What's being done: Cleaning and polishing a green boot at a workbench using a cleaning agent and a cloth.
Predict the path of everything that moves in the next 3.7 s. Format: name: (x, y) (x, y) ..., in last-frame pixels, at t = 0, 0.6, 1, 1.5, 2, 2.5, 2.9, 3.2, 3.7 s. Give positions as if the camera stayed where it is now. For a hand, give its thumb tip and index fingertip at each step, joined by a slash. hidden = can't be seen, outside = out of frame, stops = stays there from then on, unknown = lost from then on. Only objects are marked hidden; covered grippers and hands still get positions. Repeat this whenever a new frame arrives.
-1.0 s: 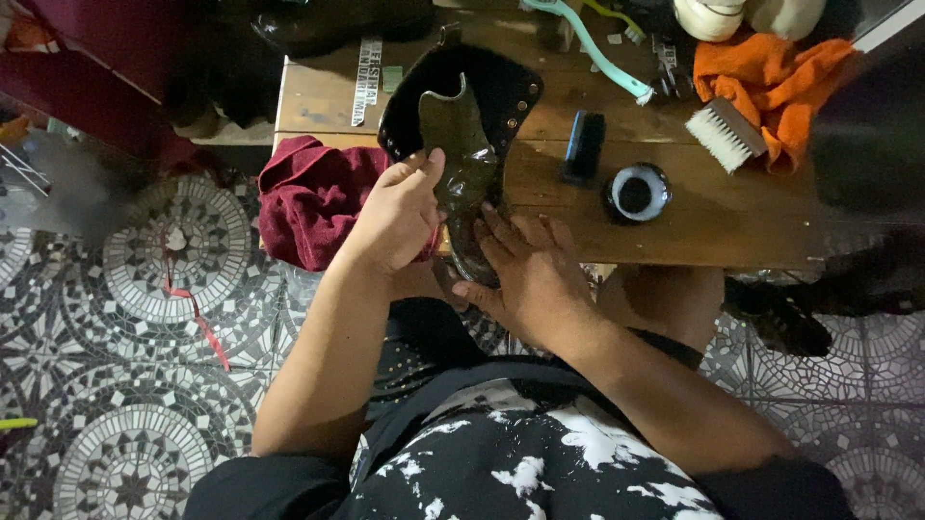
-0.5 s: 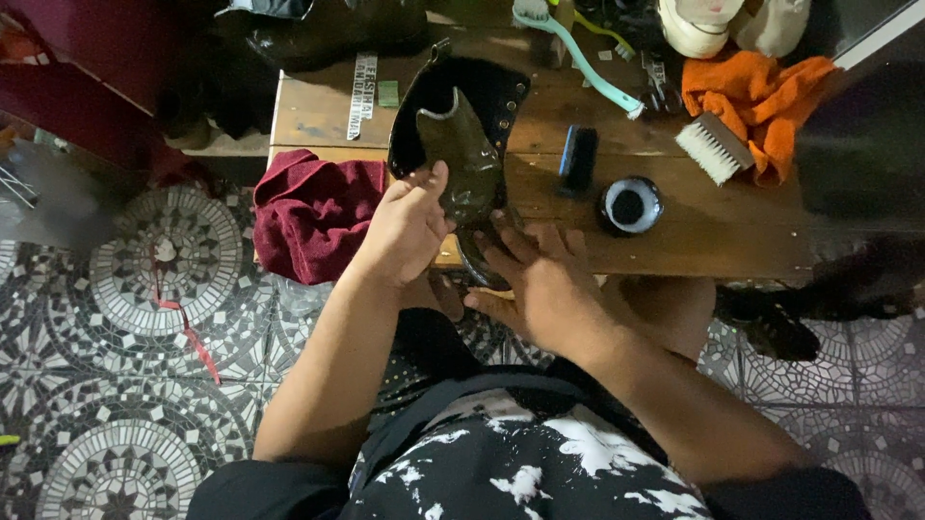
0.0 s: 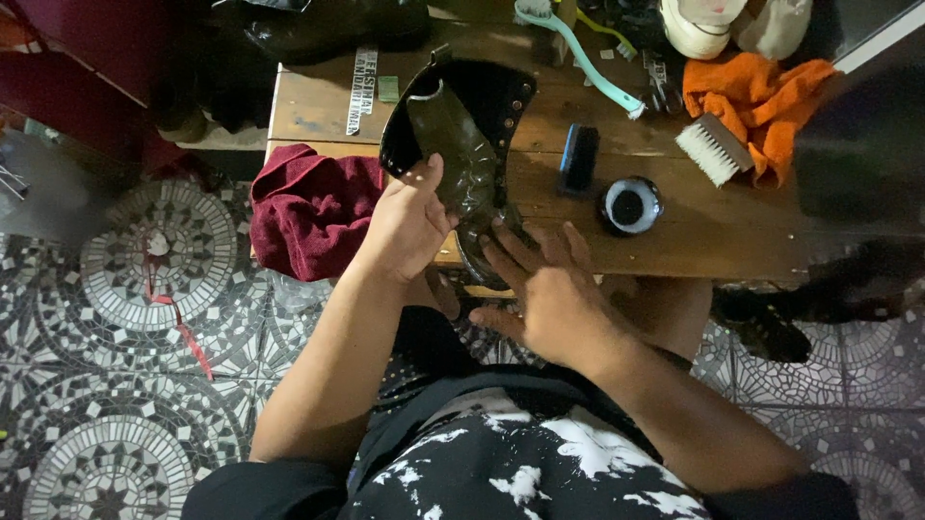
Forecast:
left hand: (439, 162)/(439, 172) (437, 152)/(436, 171) (433, 151)/(439, 150) (432, 152)/(436, 168) (433, 154)/(445, 155) (438, 142)/(442, 162) (447, 154)/(450, 141) (453, 169)/(474, 135) (428, 143)/(446, 98)
right hand: (498, 310)/(532, 292) (488, 336)/(524, 295) (503, 317)/(497, 256) (509, 292)/(504, 275) (508, 292)/(507, 276) (502, 297)/(502, 270) (450, 293)/(465, 212) (445, 242)/(458, 121) (425, 259)/(438, 151)

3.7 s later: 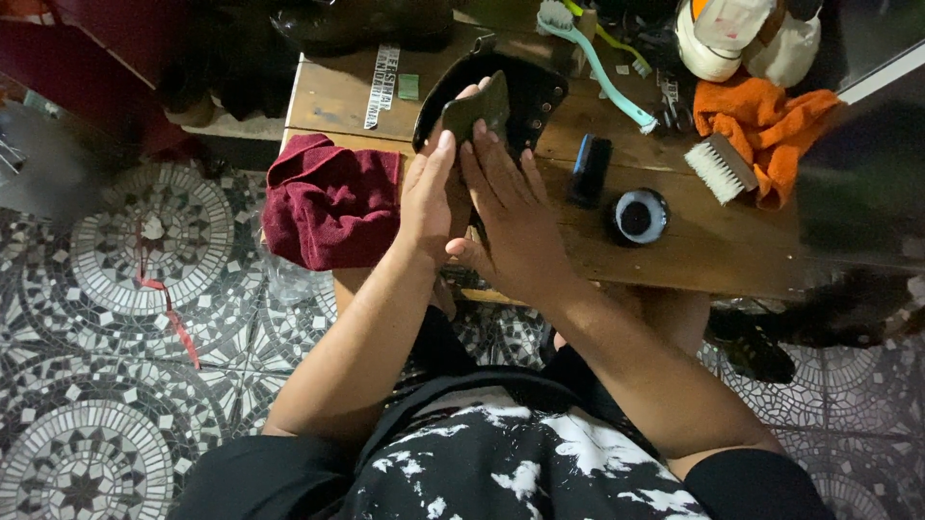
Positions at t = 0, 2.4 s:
dark green leather boot: (484, 142) (515, 160)
left hand: (453, 138)/(473, 95) (477, 74)/(523, 81)
right hand: (446, 250)/(463, 146) (636, 313)/(584, 287)

